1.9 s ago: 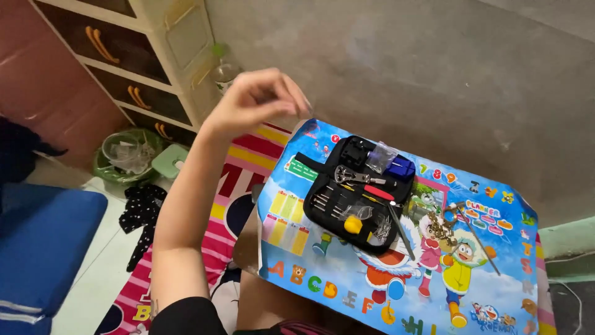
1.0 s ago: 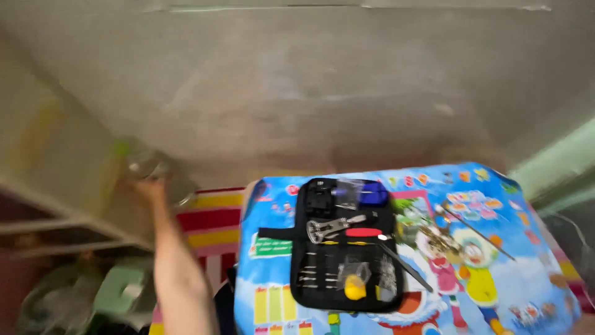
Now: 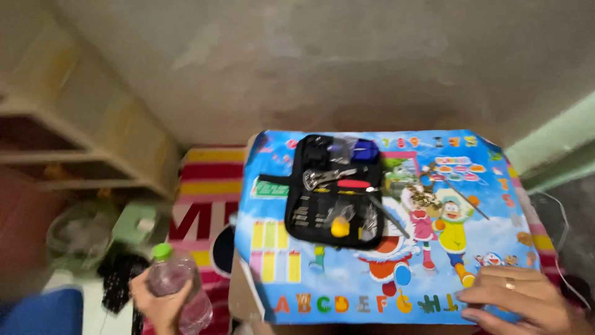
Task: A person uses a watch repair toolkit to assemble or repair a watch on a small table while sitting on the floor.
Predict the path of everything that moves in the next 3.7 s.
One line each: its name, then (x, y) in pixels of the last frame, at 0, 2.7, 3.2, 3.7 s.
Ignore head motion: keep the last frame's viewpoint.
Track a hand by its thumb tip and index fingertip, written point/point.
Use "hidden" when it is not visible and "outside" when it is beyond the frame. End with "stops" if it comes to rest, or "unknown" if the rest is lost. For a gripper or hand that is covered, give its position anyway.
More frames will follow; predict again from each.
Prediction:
clear plastic bottle with green cap: (178, 288) outside outside outside
right hand: (471, 316)/(468, 298) outside outside outside

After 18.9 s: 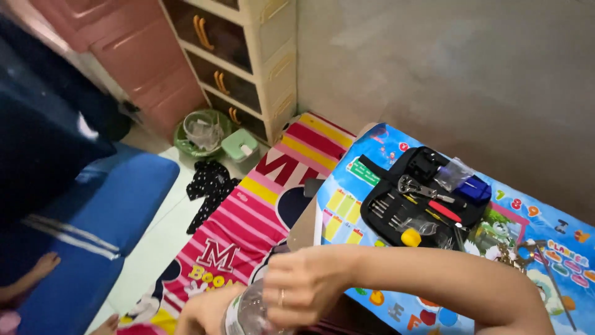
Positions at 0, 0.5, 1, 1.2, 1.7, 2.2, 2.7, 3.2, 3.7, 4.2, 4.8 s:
clear plastic bottle with green cap: (256, 312) (269, 262) (262, 247) (277, 202) (291, 97) (296, 76) (318, 76) stops
metal tweezers: (459, 240) (459, 240) (459, 240) (459, 240) (459, 240) (459, 240) (459, 240) (469, 271) (516, 250) (510, 259) (508, 267)
small clear plastic bag: (420, 226) (420, 226) (420, 226) (420, 226) (420, 226) (420, 226) (420, 226) (419, 224) (415, 209) (412, 196) (421, 215)
right hand: (272, 316)/(283, 307) (286, 265)/(299, 265) (285, 223)/(293, 223) (308, 164)/(322, 181) unknown

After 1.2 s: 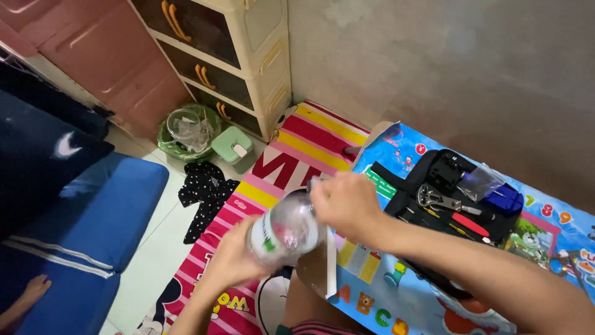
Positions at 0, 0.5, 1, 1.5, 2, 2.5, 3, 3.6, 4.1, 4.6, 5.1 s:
clear plastic bottle with green cap: (282, 232) (287, 95) (291, 69) (319, 75) stops
metal tweezers: (501, 266) (501, 266) (501, 266) (501, 266) (500, 294) (550, 266) (543, 274) (542, 286) (549, 285) (558, 283) (525, 274)
small clear plastic bag: (445, 242) (445, 242) (445, 242) (445, 242) (440, 241) (434, 223) (429, 206) (439, 225) (448, 235) (450, 240) (433, 221)
left hand: (276, 269)/(270, 222) (310, 111)/(282, 97) (299, 102)/(288, 96) (367, 113)/(348, 102) (452, 282)/(482, 239) (512, 240)/(498, 235) (468, 227)/(454, 201) (471, 239)/(464, 230) (479, 248)/(476, 242) (481, 254)/(479, 250) (469, 236)/(463, 227)

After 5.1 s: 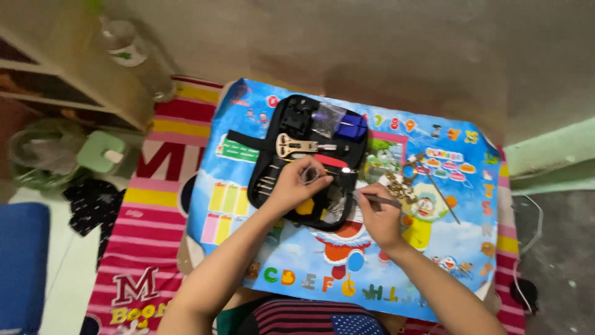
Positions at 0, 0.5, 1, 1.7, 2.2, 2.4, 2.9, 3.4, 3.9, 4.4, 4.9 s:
metal tweezers: (377, 199) (379, 200) (383, 203) (376, 213) (386, 197) (391, 197) (395, 199) (387, 199) (381, 207) (391, 196) (389, 203)
small clear plastic bag: (310, 174) (314, 175) (316, 181) (323, 189) (316, 180) (312, 172) (315, 175) (318, 178) (324, 188) (317, 182) (312, 175)
left hand: (331, 181)/(325, 175) (335, 184)/(329, 176) (337, 188)/(332, 180) (341, 201)/(337, 196) (335, 189)/(331, 185) (333, 178)/(330, 174) (336, 181)/(331, 177) (337, 184)/(332, 179) (341, 195)/(339, 187) (335, 194)/(333, 186) (334, 184)/(329, 177)
right hand: (357, 192)/(359, 193) (357, 191)/(359, 194) (360, 194)/(361, 197) (362, 211)/(363, 213) (371, 191)/(372, 192) (369, 190)/(372, 194) (367, 191)/(368, 195) (363, 193)/(365, 197) (369, 200)/(371, 205) (374, 190)/(375, 192) (367, 192)/(367, 197)

